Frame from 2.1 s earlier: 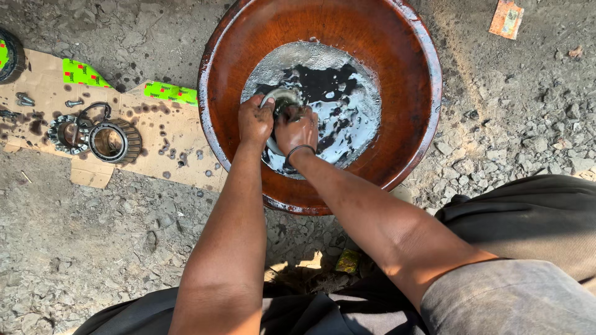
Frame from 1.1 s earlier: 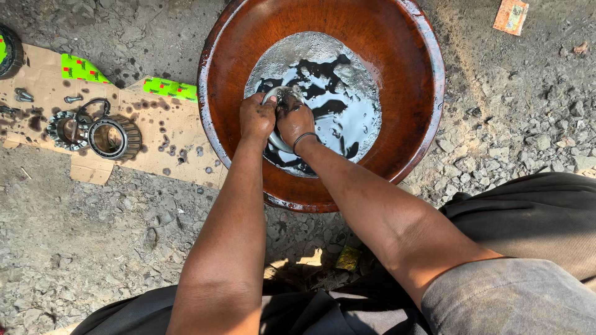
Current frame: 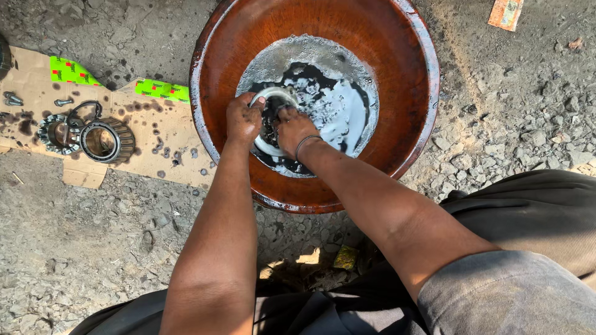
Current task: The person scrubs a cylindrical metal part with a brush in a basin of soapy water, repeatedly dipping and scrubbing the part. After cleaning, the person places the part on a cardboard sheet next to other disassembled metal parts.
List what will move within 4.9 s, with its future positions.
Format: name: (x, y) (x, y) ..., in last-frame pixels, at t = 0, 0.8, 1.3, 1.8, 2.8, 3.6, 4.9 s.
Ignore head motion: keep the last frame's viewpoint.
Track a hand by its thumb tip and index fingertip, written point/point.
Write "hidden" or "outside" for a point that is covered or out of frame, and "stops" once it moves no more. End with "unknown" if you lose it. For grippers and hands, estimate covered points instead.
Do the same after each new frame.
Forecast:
dark scrubbing pad: (274, 115) (276, 120) (268, 118) (272, 118) (270, 127) (279, 129) (274, 135)
left hand: (263, 100)/(262, 101) (259, 97)/(252, 93) (263, 103)/(263, 105) (265, 100)/(263, 101) (264, 99)/(266, 98) (269, 101)/(266, 99) (273, 98)/(272, 100)
right hand: (288, 140)/(282, 127) (275, 137)/(278, 133) (266, 132)/(263, 123) (269, 130)/(267, 124) (263, 129)/(257, 121) (293, 140)/(279, 122) (276, 143)/(278, 139)

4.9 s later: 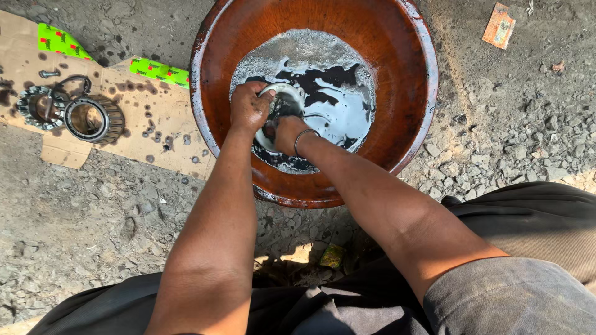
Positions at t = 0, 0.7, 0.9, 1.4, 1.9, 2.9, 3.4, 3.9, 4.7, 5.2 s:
cylindrical flanged metal housing: (279, 115) (282, 115) (279, 114) (275, 120) (275, 114) (279, 122) (289, 118) (295, 119) (306, 118) (302, 123)
dark scrubbing pad: (271, 128) (281, 117) (281, 116) (326, 79) (335, 70) (338, 112) (335, 96) (321, 105) (351, 133) (352, 134)
left hand: (273, 90)/(271, 91) (275, 90)/(274, 92) (265, 87)/(263, 85) (266, 120)/(249, 87) (289, 144)/(290, 143) (277, 97)/(270, 103) (268, 98)/(269, 117) (282, 106)/(284, 113) (311, 102)/(298, 114) (305, 105)/(301, 112)
right hand: (273, 135)/(275, 132) (278, 131)/(274, 126) (285, 100)/(277, 98) (310, 106)/(322, 74) (325, 90)/(328, 72) (330, 119)/(342, 115) (319, 119)/(327, 98) (310, 123)/(314, 103) (344, 151)/(345, 128) (353, 148)/(357, 130)

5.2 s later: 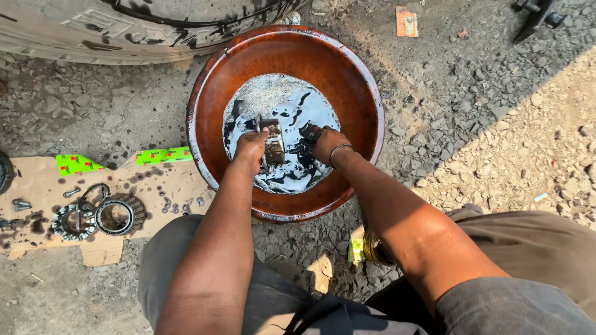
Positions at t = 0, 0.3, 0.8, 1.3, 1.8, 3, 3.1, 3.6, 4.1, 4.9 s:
cylindrical flanged metal housing: (271, 142) (277, 138) (263, 132) (261, 131) (256, 137) (259, 134) (260, 137) (259, 132) (257, 134) (266, 135)
dark scrubbing pad: (312, 134) (308, 128) (301, 120) (292, 145) (255, 119) (257, 111) (261, 114) (257, 110) (255, 113) (263, 109)
left hand: (267, 127)/(267, 134) (269, 118)/(273, 126) (255, 113)/(254, 122) (240, 104)/(252, 110) (240, 113)/(253, 118) (241, 112)/(254, 122) (244, 113)/(256, 126) (246, 109)/(256, 129) (238, 111)/(252, 127) (249, 115)/(258, 130)
right hand: (317, 145)/(316, 130) (306, 150)/(306, 122) (306, 138)/(300, 122) (292, 150)/(283, 145) (256, 127)/(248, 110) (260, 125)/(249, 115) (262, 137)/(254, 121) (262, 133)/(258, 118) (257, 122)/(252, 116) (258, 123)/(261, 121)

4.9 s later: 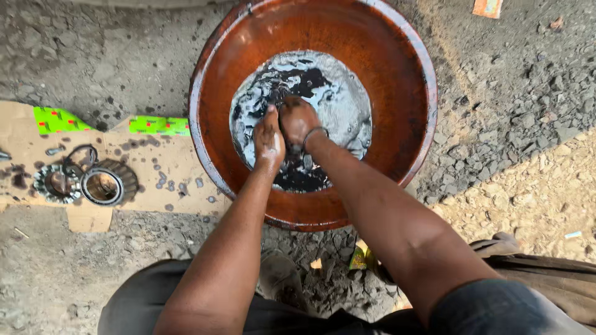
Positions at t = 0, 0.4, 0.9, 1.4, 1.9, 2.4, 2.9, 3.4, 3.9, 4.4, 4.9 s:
cylindrical flanged metal housing: (289, 135) (279, 137) (270, 142) (273, 135) (279, 130) (284, 139) stops
dark scrubbing pad: (290, 104) (280, 116) (273, 126) (324, 96) (329, 110) (308, 106) (296, 122) (299, 122) (294, 124) (293, 114) (288, 114)
left hand: (272, 111)/(281, 126) (264, 113)/(272, 128) (249, 113)/(263, 118) (248, 112)/(255, 111) (258, 109)/(271, 109) (264, 99)/(274, 109) (269, 106)/(272, 127) (262, 103)/(266, 129) (269, 104)/(266, 132) (273, 109)/(272, 133) (267, 109)/(269, 131)
right hand: (282, 121)/(285, 117) (279, 133)/(279, 124) (273, 141)/(272, 141) (320, 95)/(323, 97) (318, 133)/(323, 117) (304, 125)/(307, 108) (285, 132)/(283, 121) (300, 131)/(293, 120) (285, 129)/(293, 122) (284, 135)/(304, 115) (286, 132)/(292, 117)

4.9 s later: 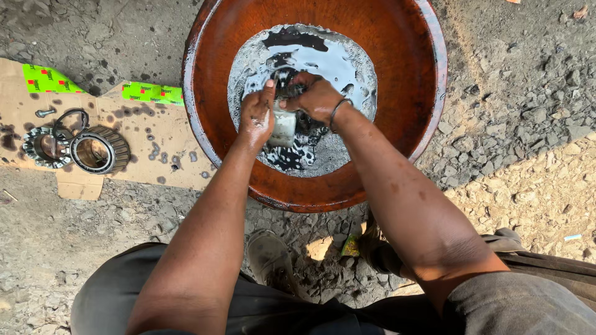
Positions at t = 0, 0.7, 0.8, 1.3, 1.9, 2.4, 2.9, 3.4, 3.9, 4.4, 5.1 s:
cylindrical flanged metal housing: (282, 120) (288, 114) (288, 113) (276, 109) (282, 116) (277, 112) (279, 114) (277, 115) (279, 118) (288, 114) (292, 111)
dark scrubbing pad: (292, 91) (290, 81) (289, 80) (271, 85) (281, 92) (275, 92) (276, 91) (274, 85) (277, 90) (296, 86) (302, 75)
left hand: (269, 85)/(270, 109) (274, 95)/(280, 100) (276, 97)/(281, 102) (250, 70)/(267, 99) (262, 86)/(267, 116) (250, 83)/(256, 110) (259, 80)/(261, 108) (258, 81)/(259, 110) (256, 82)/(263, 108) (268, 87)/(271, 115) (272, 91)/(274, 120)
right hand: (287, 111)/(295, 95) (286, 80)/(286, 73) (283, 76)/(282, 74) (276, 102)/(271, 88) (281, 84)/(279, 77) (271, 94)/(268, 85) (277, 85)/(278, 82) (279, 79)/(281, 77) (278, 83)/(278, 80) (291, 85)/(290, 83) (296, 78)/(294, 80)

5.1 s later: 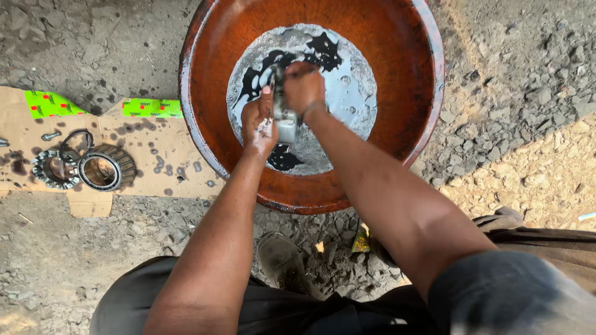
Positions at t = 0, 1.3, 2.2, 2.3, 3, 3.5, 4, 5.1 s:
dark scrubbing pad: (293, 74) (295, 88) (288, 90) (288, 70) (276, 114) (276, 104) (296, 74) (322, 113)
left hand: (264, 93)/(268, 122) (272, 91)/(273, 122) (265, 86)/(269, 114) (267, 85)/(268, 115) (248, 74)/(269, 94) (256, 72)/(267, 98) (261, 68)/(263, 98) (279, 83)/(292, 82)
right hand: (288, 78)/(286, 80) (292, 83)/(288, 82) (279, 86)/(281, 85) (284, 82)/(284, 83) (278, 112)/(271, 111) (278, 101)/(278, 101) (284, 88)/(285, 89) (327, 125)/(326, 117)

